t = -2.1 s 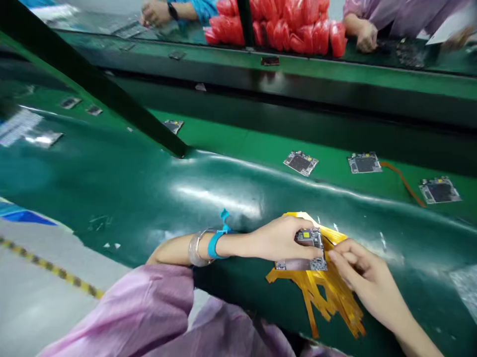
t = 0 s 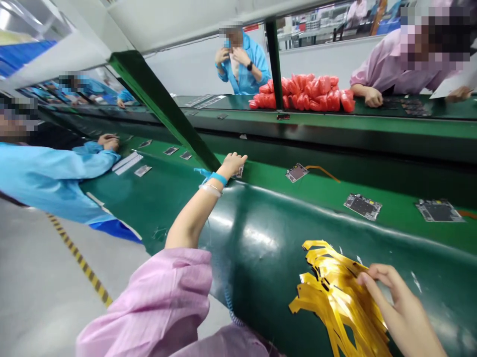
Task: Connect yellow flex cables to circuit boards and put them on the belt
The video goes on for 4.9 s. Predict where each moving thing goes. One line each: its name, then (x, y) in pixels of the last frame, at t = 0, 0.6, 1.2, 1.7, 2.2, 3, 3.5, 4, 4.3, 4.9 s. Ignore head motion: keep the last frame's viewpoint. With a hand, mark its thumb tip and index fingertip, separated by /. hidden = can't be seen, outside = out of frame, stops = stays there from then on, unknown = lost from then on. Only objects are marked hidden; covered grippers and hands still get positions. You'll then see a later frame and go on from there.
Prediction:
grey circuit board: (238, 171) (345, 261) (350, 259) (335, 268) (333, 269) (334, 264) (323, 180) stops
grey circuit board: hidden (246, 170) (246, 170) (246, 170) (246, 170) (246, 170) (246, 170) (246, 170) (267, 176) (362, 272)
yellow flex cable: (362, 278) (385, 277) (382, 271) (365, 262) (362, 260) (368, 258) (357, 176) stops
yellow flex cable: hidden hidden hidden hidden hidden hidden hidden hidden (373, 260) (382, 284)
left hand: (249, 168)/(248, 162) (347, 275)/(344, 263) (351, 271)/(349, 262) (349, 278)/(342, 268) (346, 281)/(346, 273) (350, 261)/(331, 269) (301, 160)/(296, 156) (249, 178)/(260, 168) (259, 177)/(261, 171) (347, 280)/(336, 270)
right hand: (362, 279)/(364, 280) (357, 274)/(355, 275) (362, 277)/(357, 276) (354, 273)/(354, 291) (351, 280)/(352, 300) (375, 269)/(352, 270) (346, 275)/(340, 272) (344, 276)/(345, 282) (373, 269)/(374, 267) (364, 274)/(363, 276)

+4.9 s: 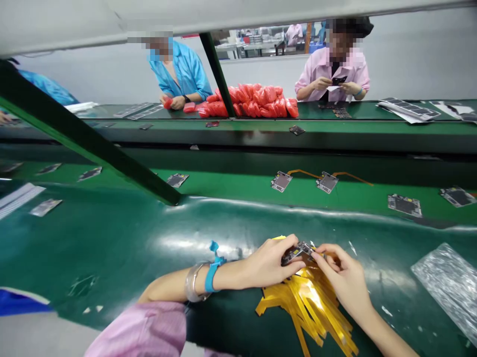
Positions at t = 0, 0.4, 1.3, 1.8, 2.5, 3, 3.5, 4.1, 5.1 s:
grey circuit board: (298, 253) (298, 250) (287, 262) (287, 266) (286, 267) (283, 264) (278, 182) (289, 178) (289, 178)
grey circuit board: hidden hidden (180, 181) (180, 181) (180, 181) (180, 181) (180, 181) (180, 181) (242, 195)
yellow flex cable: (328, 258) (323, 257) (312, 258) (309, 261) (308, 260) (309, 254) (306, 169) (302, 164) (302, 164)
left hand: (302, 264)/(292, 258) (303, 263)/(301, 254) (304, 265)/(292, 261) (301, 271)/(300, 265) (308, 271)/(298, 268) (308, 258)/(290, 262) (283, 175)/(281, 175) (210, 184)/(215, 177) (246, 194)/(243, 191)
right hand: (314, 254)/(316, 256) (315, 257)/(314, 260) (311, 261)/(313, 277) (309, 269)/(312, 286) (307, 267)/(310, 285) (320, 255)/(308, 268) (326, 239)/(324, 235) (276, 240)/(273, 241) (315, 241)/(322, 238)

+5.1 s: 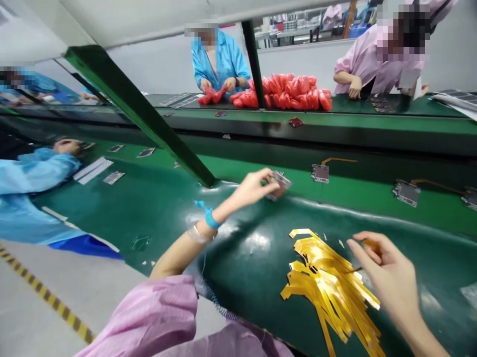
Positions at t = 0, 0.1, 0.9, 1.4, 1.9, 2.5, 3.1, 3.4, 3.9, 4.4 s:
grey circuit board: (279, 184) (319, 230) (319, 248) (317, 250) (316, 250) (315, 253) (309, 252) (302, 215) (286, 175) (286, 175)
yellow flex cable: (369, 244) (354, 250) (340, 251) (337, 250) (335, 250) (334, 252) (331, 253) (332, 211) (304, 160) (304, 160)
left hand: (276, 185)/(273, 182) (309, 232)/(305, 229) (332, 256)/(324, 254) (330, 258)/(321, 258) (329, 259)/(320, 258) (328, 264)/(322, 260) (328, 258)/(320, 258) (309, 208)/(304, 211) (241, 168)/(244, 162) unknown
right hand: (348, 241)/(355, 239) (339, 249)/(340, 250) (339, 255)/(342, 273) (335, 256)/(339, 274) (335, 257)/(338, 275) (333, 262)/(335, 279) (335, 259)/(330, 270) (352, 244)/(348, 234) (320, 262)/(319, 265) (333, 255)/(333, 256)

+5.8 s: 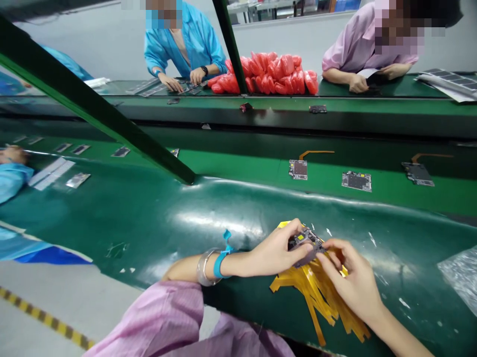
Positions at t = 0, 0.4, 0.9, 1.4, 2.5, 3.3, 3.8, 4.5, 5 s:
grey circuit board: (306, 246) (299, 254) (298, 255) (296, 259) (293, 251) (281, 165) stops
grey circuit board: (174, 153) (174, 153) (174, 153) (174, 153) (174, 153) (174, 153) (203, 160) (308, 254) (303, 242)
yellow flex cable: (335, 255) (328, 263) (323, 258) (320, 259) (318, 244) (306, 152) stops
left hand: (314, 248)/(302, 244) (315, 254)/(306, 252) (314, 256)/(304, 254) (310, 262)/(303, 260) (313, 250)/(300, 253) (241, 153)/(239, 150) (220, 148)/(217, 144) (317, 253)/(306, 250) (316, 233)/(304, 230)
right hand: (323, 255)/(322, 248) (321, 253)/(325, 267) (321, 255)/(324, 269) (317, 262)/(322, 276) (331, 241)/(317, 240) (310, 251)/(310, 252) (320, 245)/(322, 248) (325, 248)/(325, 250) (319, 253)/(326, 244)

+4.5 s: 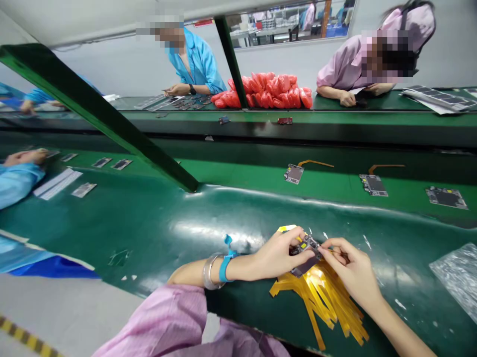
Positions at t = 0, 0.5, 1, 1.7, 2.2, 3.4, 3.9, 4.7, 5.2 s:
grey circuit board: (304, 253) (299, 241) (297, 254) (295, 252) (293, 254) (272, 164) stops
grey circuit board: hidden (189, 167) (189, 167) (189, 167) (189, 167) hidden (229, 161) (298, 245) (290, 250)
yellow flex cable: (334, 252) (331, 256) (318, 249) (315, 247) (310, 249) (285, 150) stops
yellow flex cable: hidden hidden hidden hidden hidden hidden (328, 236) (328, 255) (317, 255)
left hand: (314, 255)/(303, 252) (312, 235)/(301, 234) (313, 254)/(305, 250) (312, 252)/(306, 251) (310, 255)/(305, 250) (217, 169)/(215, 158) (233, 170)/(228, 167) (309, 262)/(305, 258) (311, 257)/(306, 253)
right hand: (322, 249)/(322, 253) (316, 255)/(322, 246) (320, 247)/(325, 262) (319, 248)/(325, 264) (314, 252)/(317, 266) (311, 251)/(316, 256) (328, 239)/(332, 238) (320, 254)/(318, 257) (316, 255)/(321, 272)

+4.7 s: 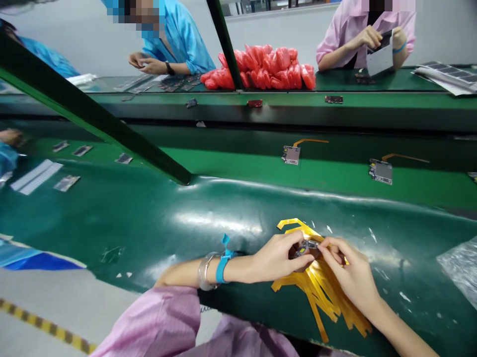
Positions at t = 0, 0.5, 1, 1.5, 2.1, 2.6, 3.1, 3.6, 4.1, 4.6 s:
grey circuit board: (306, 249) (295, 253) (297, 259) (295, 262) (269, 173) (270, 164) stops
grey circuit board: hidden hidden (177, 161) (177, 161) (177, 161) (177, 161) (218, 170) (263, 181) (310, 254) (311, 249)
yellow flex cable: (335, 254) (323, 254) (319, 257) (318, 259) (299, 153) (291, 146) stops
yellow flex cable: hidden hidden hidden hidden hidden hidden hidden (340, 236) (340, 250) (339, 250)
left hand: (313, 258)/(308, 253) (315, 253)/(309, 248) (312, 258)/(300, 257) (314, 267)/(304, 263) (270, 159)/(271, 163) (226, 158)/(228, 153) (212, 155)/(208, 153) (268, 179)/(261, 173) (318, 250)/(312, 244) (314, 251)/(309, 244)
right hand: (324, 250)/(322, 252) (321, 252)/(325, 267) (316, 254)/(323, 271) (312, 259)/(326, 279) (328, 239)/(324, 234) (315, 248)/(316, 254) (326, 243)/(327, 242) (334, 242)/(333, 235) (331, 247)/(329, 246) (333, 250)/(328, 248)

